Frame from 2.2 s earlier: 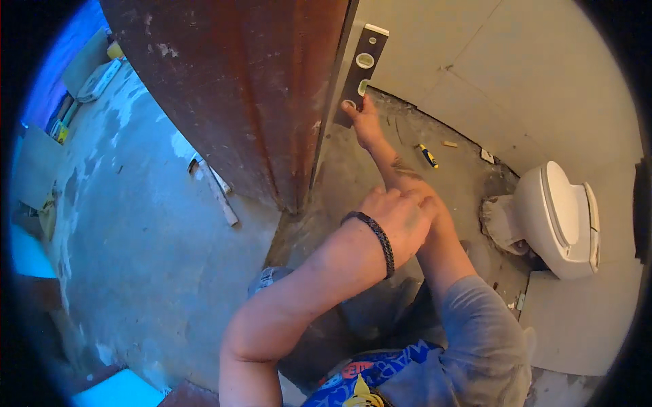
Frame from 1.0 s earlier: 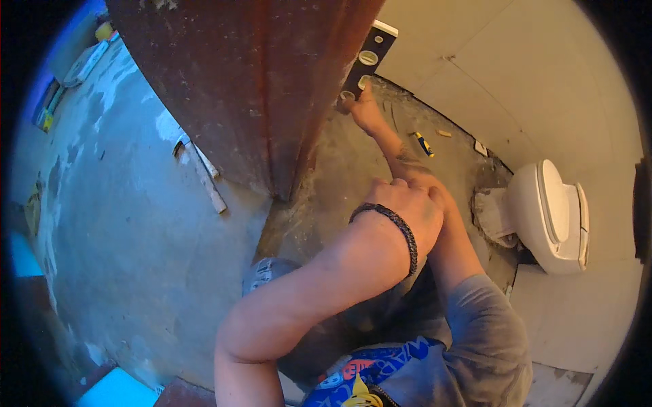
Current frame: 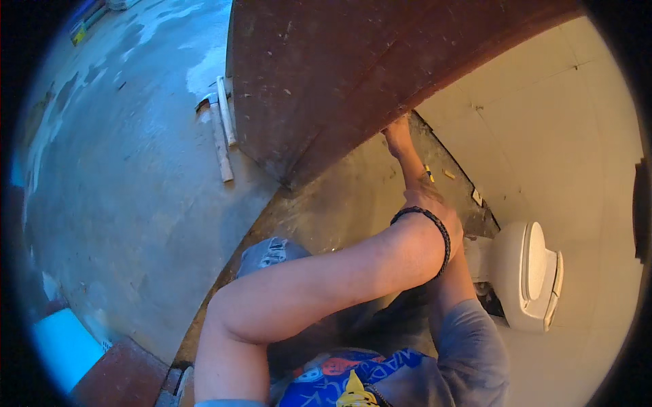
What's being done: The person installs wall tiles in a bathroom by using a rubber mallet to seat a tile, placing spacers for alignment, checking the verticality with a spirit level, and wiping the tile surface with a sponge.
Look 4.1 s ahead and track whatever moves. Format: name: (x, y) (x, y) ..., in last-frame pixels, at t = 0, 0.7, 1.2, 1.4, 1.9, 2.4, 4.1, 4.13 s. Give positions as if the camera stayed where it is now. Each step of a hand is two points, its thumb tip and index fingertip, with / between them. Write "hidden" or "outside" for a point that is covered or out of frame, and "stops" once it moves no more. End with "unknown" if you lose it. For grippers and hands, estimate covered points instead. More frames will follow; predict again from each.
black spirit level: hidden hidden (508, 35) (529, 10) (536, 3) (532, 3) (553, 254) (557, 256)
left hand: (426, 241)/(434, 217) (422, 243)/(432, 219) (437, 222)/(448, 188) (421, 230)/(428, 195) (418, 227)/(428, 192) (416, 224)/(425, 190) (387, 210)/(388, 193) (374, 212)/(372, 198)
right hand: (379, 114)/(390, 98) (377, 111)/(388, 99) (479, 48)/(486, 44) (506, 13)/(508, 12) (511, 6)/(511, 3) (507, 6)/(508, 5) (545, 249)/(546, 249) (545, 259)/(545, 257)

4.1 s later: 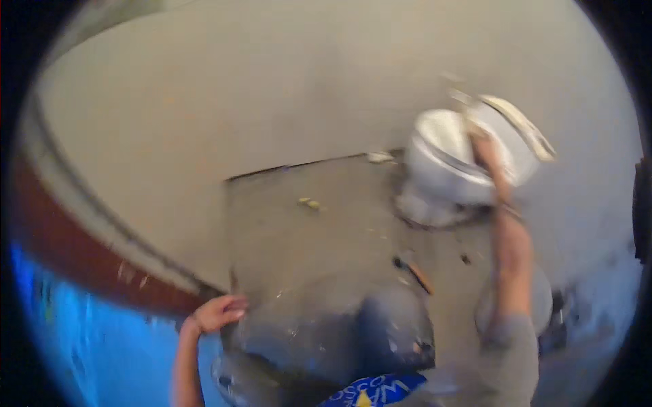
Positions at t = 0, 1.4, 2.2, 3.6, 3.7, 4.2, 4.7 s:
black spirit level: (468, 118) (492, 143) stops
blue sponge: hidden (520, 301) hidden (204, 279) (206, 293) (211, 253) (213, 280)
left hand: (243, 311)/(244, 297) (241, 279)/(238, 278) (270, 286)/(262, 283) (141, 319)/(130, 307) (144, 315)/(133, 304) (159, 302)/(147, 291) (171, 300)/(160, 288)
right hand: (462, 135)/(464, 132) (521, 292)/(522, 291) (492, 264)/(496, 258) (215, 292)/(206, 269) (214, 298)/(203, 277) (215, 268)/(210, 246) (214, 284)/(222, 269)

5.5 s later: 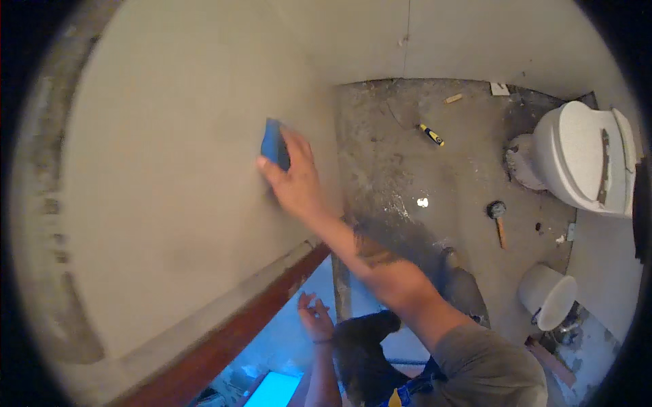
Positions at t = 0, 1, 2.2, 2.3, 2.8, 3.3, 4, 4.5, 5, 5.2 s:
blue sponge: (274, 146) outside (256, 0) outside outside (288, 25) (307, 57) (311, 87) (319, 96) (322, 140)
left hand: (321, 301)/(305, 292) (297, 363)/(280, 351) (286, 347)/(289, 340) (277, 340)/(284, 332) (270, 333)/(283, 333) (270, 323)/(279, 323) (276, 317)/(282, 317) (279, 316)/(284, 315) stops
right hand: (270, 166)/(289, 137) outside outside outside outside (275, 24)/(286, 21) (299, 56)/(308, 55) (308, 94)/(317, 87) (316, 99)/(323, 95) (318, 142)/(327, 139)

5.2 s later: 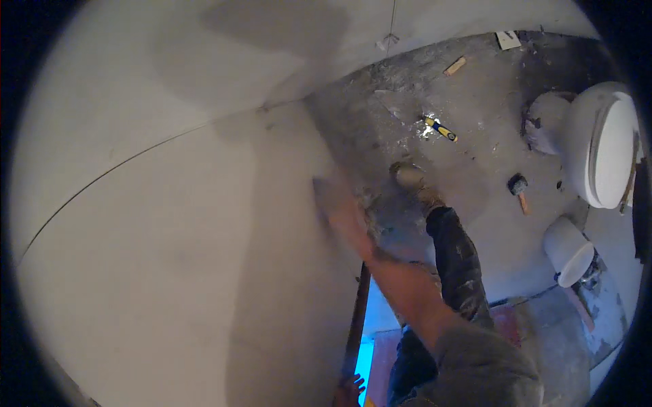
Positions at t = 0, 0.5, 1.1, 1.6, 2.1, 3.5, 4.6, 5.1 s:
blue sponge: (323, 193) (290, 155) (321, 161) (218, 293) (531, 215) (553, 344) (571, 237) (571, 237)
left hand: (350, 372)/(351, 364) (350, 372)/(349, 364) (351, 380)/(349, 371) (339, 385)/(347, 368) (343, 385)/(347, 378) (394, 367)/(392, 362) (571, 257)/(568, 255) (560, 246)/(556, 244)
right hand: (320, 201)/(326, 187) (290, 169)/(295, 150) (321, 173)/(324, 157) (245, 319)/(229, 286) (525, 229)/(524, 202) (557, 344)/(561, 339) (565, 247)/(561, 241) (566, 240)/(560, 235)

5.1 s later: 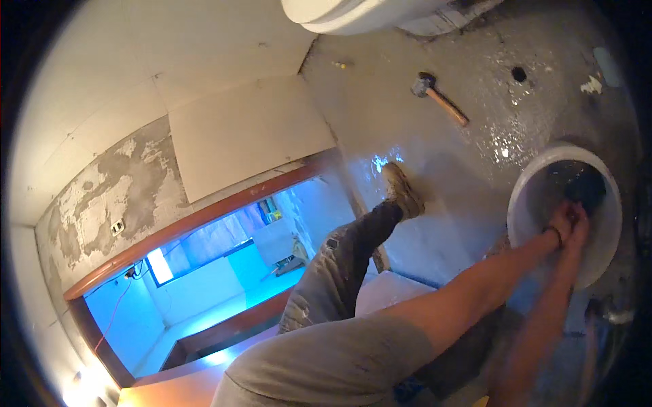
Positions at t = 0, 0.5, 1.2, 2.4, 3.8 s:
left hand: (566, 213)/(562, 211) (565, 210)/(560, 204) (574, 289)/(606, 265) (284, 265)/(290, 263) (257, 265)/(267, 278)
right hand: (577, 200)/(569, 192) (568, 212)/(560, 205) (625, 238)/(620, 233) (232, 143)/(235, 138) (271, 11)/(272, 11)

